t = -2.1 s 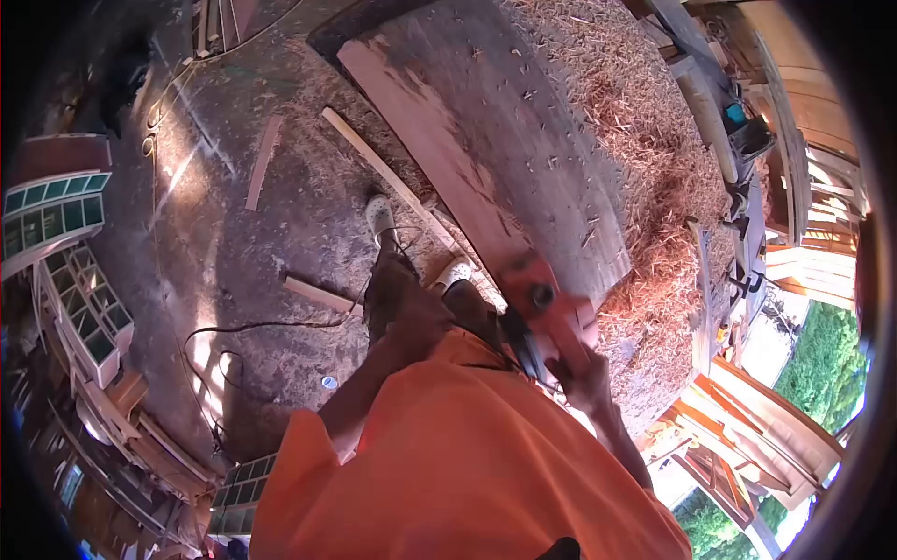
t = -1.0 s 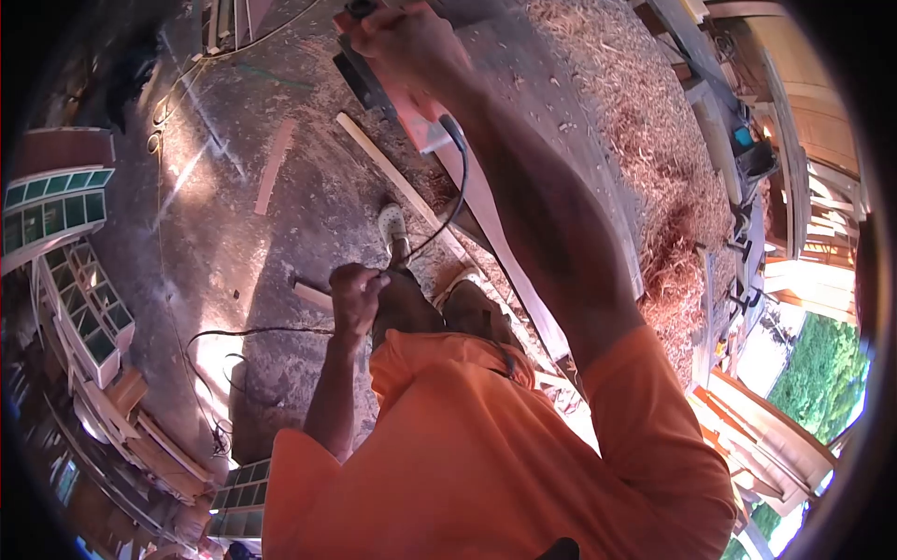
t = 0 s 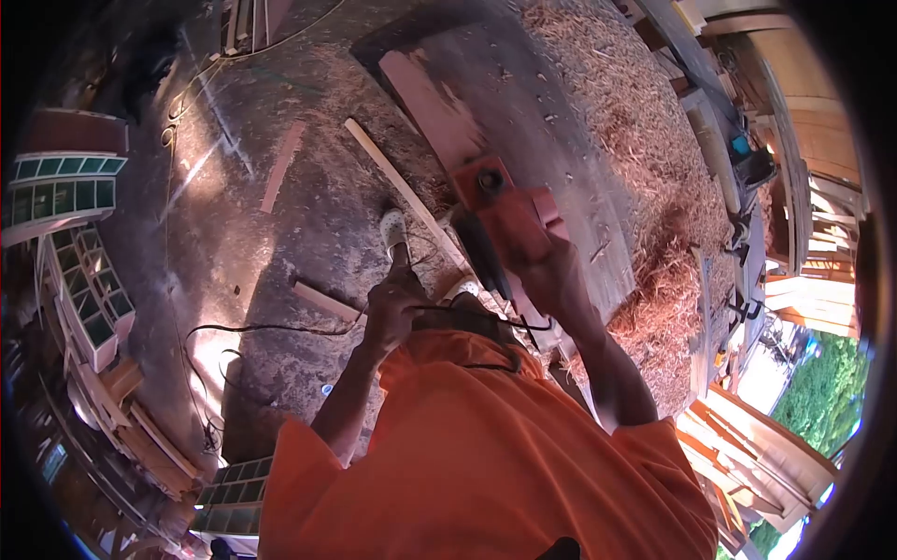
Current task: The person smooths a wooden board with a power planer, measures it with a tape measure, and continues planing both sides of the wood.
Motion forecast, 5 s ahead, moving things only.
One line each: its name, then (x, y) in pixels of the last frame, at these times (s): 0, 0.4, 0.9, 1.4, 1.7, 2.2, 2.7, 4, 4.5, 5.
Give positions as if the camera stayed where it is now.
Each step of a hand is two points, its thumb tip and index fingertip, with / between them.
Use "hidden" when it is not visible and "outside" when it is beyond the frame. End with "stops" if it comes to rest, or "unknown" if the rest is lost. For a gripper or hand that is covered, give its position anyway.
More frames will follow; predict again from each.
red electric hand planer: (507, 227) (433, 118) (394, 52) (545, 307) (622, 319) (590, 133) outside outside (608, 192) (560, 68)
black power cord: (462, 312) (444, 269) (436, 216) (276, 324) (554, 359) (525, 211) (474, 121) (501, 146) (544, 239) (528, 210)
left hand: (423, 309)/(421, 305) (392, 286)/(388, 279) (376, 249)/(368, 244) (441, 307)/(440, 300) (490, 332)/(495, 322) (449, 199)/(452, 189) (386, 142)/(385, 129) (432, 169)/(433, 159) (477, 224)/(475, 209) (461, 215)/(457, 204)
right hand: (506, 251)/(522, 245) (430, 123)/(445, 125) (369, 33)/(370, 33) (540, 349)/(551, 331) (616, 357)/(619, 347) (594, 156)/(600, 150) outside outside (615, 232)/(621, 218) (567, 90)/(579, 90)

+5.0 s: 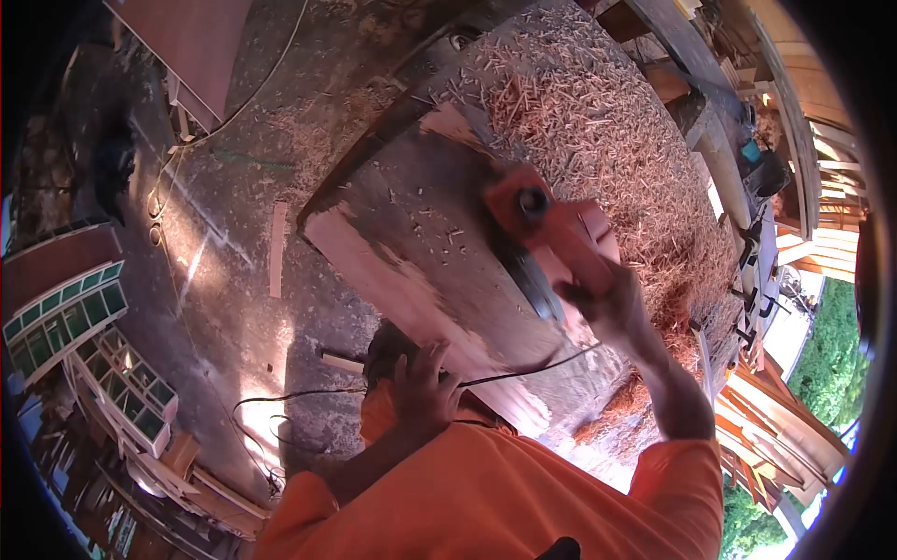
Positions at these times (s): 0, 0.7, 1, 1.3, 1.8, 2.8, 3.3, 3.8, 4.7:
red electric hand planer: (551, 241) (561, 252) (610, 360) (574, 289) (444, 134) (521, 210) (527, 217) (623, 368) (493, 205)
wide wooden board: (455, 266) (455, 266) (455, 266) (455, 258) (475, 281) (464, 267) (459, 270) (449, 262) (469, 278)
black power cord: (521, 372) (496, 358) (555, 421) (549, 403) (480, 300) (533, 376) (502, 356) (568, 433) (498, 325)
left hand: (461, 389)/(456, 380) (419, 371)/(416, 361) (426, 343)/(398, 321) (332, 219)/(300, 223) (332, 217)/(302, 216) (335, 218)/(312, 212) (320, 206)/(306, 204) stops
right hand: (558, 287)/(573, 274) (566, 283)/(563, 244) (610, 394)/(619, 373) (583, 332)/(598, 316) (414, 113)/(412, 101) (528, 240)/(527, 207) (525, 234)/(529, 194) (623, 408)/(633, 384) (457, 172)/(448, 162)

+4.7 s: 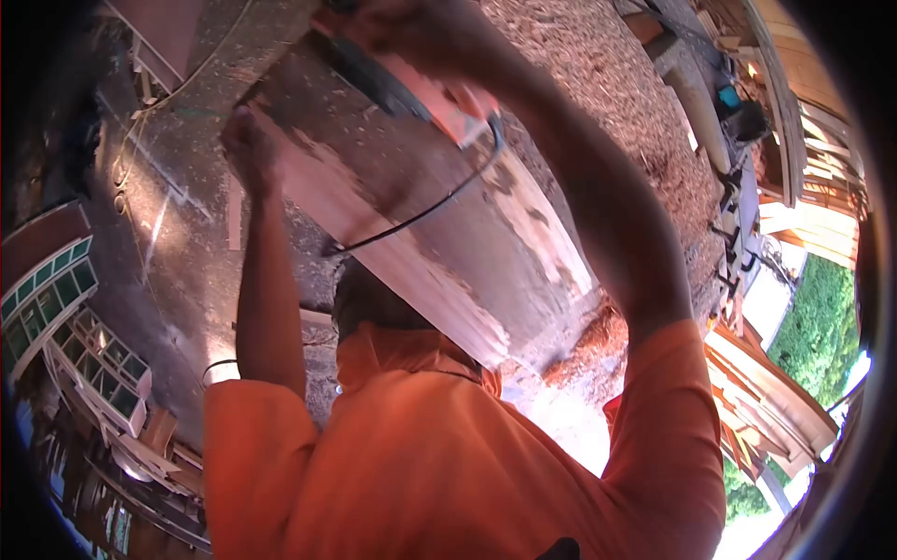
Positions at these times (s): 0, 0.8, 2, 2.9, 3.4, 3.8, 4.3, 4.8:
red electric hand planer: (413, 77) (589, 293) (440, 74) (594, 303) (567, 245) (499, 134) (377, 28) (554, 206)
wide wooden board: (421, 203) (405, 195) (403, 188) (419, 187) (400, 182) (406, 174) (417, 191) (417, 177)
black power cord: (428, 213) (558, 358) (523, 256) (563, 362) (557, 354) (536, 298) (487, 202) (531, 330)
right hand: (369, 41)/(365, 39) (597, 341)/(609, 331) (441, 90)/(449, 78) (599, 344)/(606, 315) (579, 298)/(586, 270) (510, 169)/(511, 150) outside (571, 224)/(567, 212)

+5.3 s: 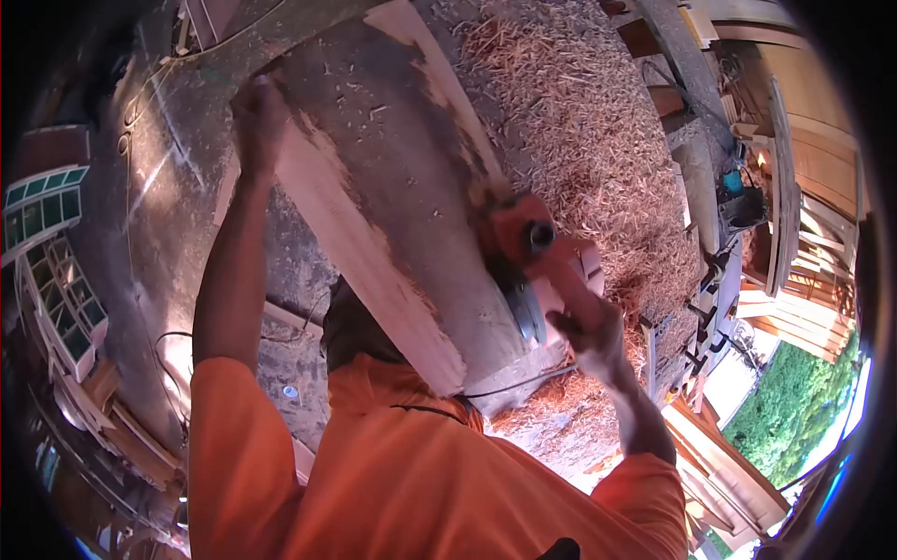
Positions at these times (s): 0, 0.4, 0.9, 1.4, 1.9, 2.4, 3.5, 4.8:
red electric hand planer: (544, 269) (492, 153) (400, 31) (524, 247) (558, 316) (510, 189) (399, 35) (466, 120)
wide wooden board: (399, 196) (411, 198) (410, 203) (416, 209) (413, 207) (411, 200) (423, 205) (409, 200)
black power cord: (519, 384) (511, 337) (469, 240) (490, 389) (522, 411) (512, 353) (463, 238) (492, 321)
right hand: (551, 317)/(560, 295) (499, 176)/(509, 177) outside (533, 268)/(529, 249) (558, 359)/(567, 347) (517, 222)/(523, 214) outside (472, 119)/(476, 122)

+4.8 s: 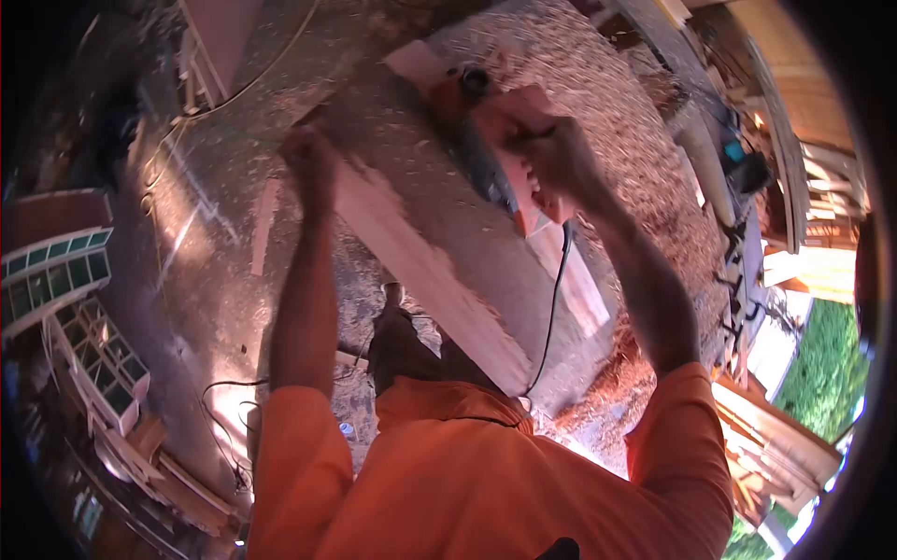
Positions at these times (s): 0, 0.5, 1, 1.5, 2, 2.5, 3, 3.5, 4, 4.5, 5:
red electric hand planer: (502, 147) (423, 72) (584, 295) (539, 416) (549, 379) (594, 347) (568, 366) (527, 404) (552, 392) (609, 307) (555, 380)
wide wooden board: (455, 224) (456, 235) (435, 225) (502, 269) (494, 254) (491, 259) (492, 255) (497, 259) (503, 247) (504, 261) (504, 246)
black power cord: (552, 315) (502, 247) (585, 397) (527, 411) (469, 422) (499, 422) (479, 413) (504, 404) (526, 395) (547, 386) (549, 397)
left hand: (313, 132)/(304, 131) (309, 130)/(297, 131) (291, 119)/(291, 125) (522, 199)/(529, 169) (573, 227)/(551, 215) (571, 222)/(549, 212) (571, 224)/(551, 216) (571, 221)/(550, 214) (582, 210)/(561, 202) (579, 206)/(559, 196) (583, 211)/(562, 204)
right hand: (508, 145)/(510, 148) (390, 33)/(395, 24) (597, 326)/(608, 303) (537, 446)/(536, 447) (550, 399)/(544, 400) (600, 362)/(593, 364) (572, 381)/(563, 389) (526, 421)/(523, 427) (549, 414)/(548, 417) (614, 320)/(614, 316) (550, 403)/(550, 409)

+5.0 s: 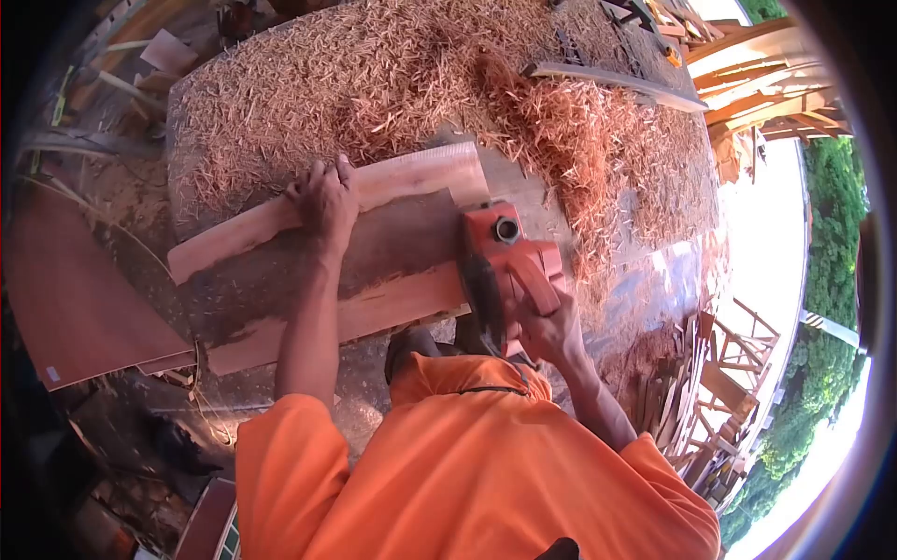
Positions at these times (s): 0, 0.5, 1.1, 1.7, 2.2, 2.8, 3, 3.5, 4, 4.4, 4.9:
red electric hand planer: (510, 273) (488, 209) (469, 165) (579, 236) (604, 198) stops
wide wooden board: (343, 259) (353, 253) (346, 256) (352, 241) (330, 260) (344, 272) (343, 271) (346, 260) (358, 250) stops
yellow tape measure: (673, 56) (673, 56) (673, 56) (673, 56) (673, 56) (673, 75) (673, 83) (672, 109) (527, 358) (462, 332) (531, 374)
black power cord: (537, 307) (549, 319) (523, 310) (648, 333) (640, 242) stops
left hand: (346, 163)/(339, 176) (343, 159)/(331, 171) (343, 157)/(334, 170) (338, 158)/(329, 167) (351, 190)/(314, 187) (410, 211)/(374, 197) (410, 211)/(375, 195) (429, 206)/(393, 191) (531, 346)/(538, 321) (474, 327)/(466, 317) (463, 139)/(453, 141)
right hand: (513, 306)/(520, 309) (492, 216)/(489, 198) (483, 179)/(473, 164) (596, 253)/(598, 238) (674, 172)/(670, 147) (652, 59)/(656, 48) (650, 54)/(654, 55) (682, 120)/(669, 103) (549, 324)/(507, 328) (445, 358)/(491, 318) (521, 369)/(525, 376)

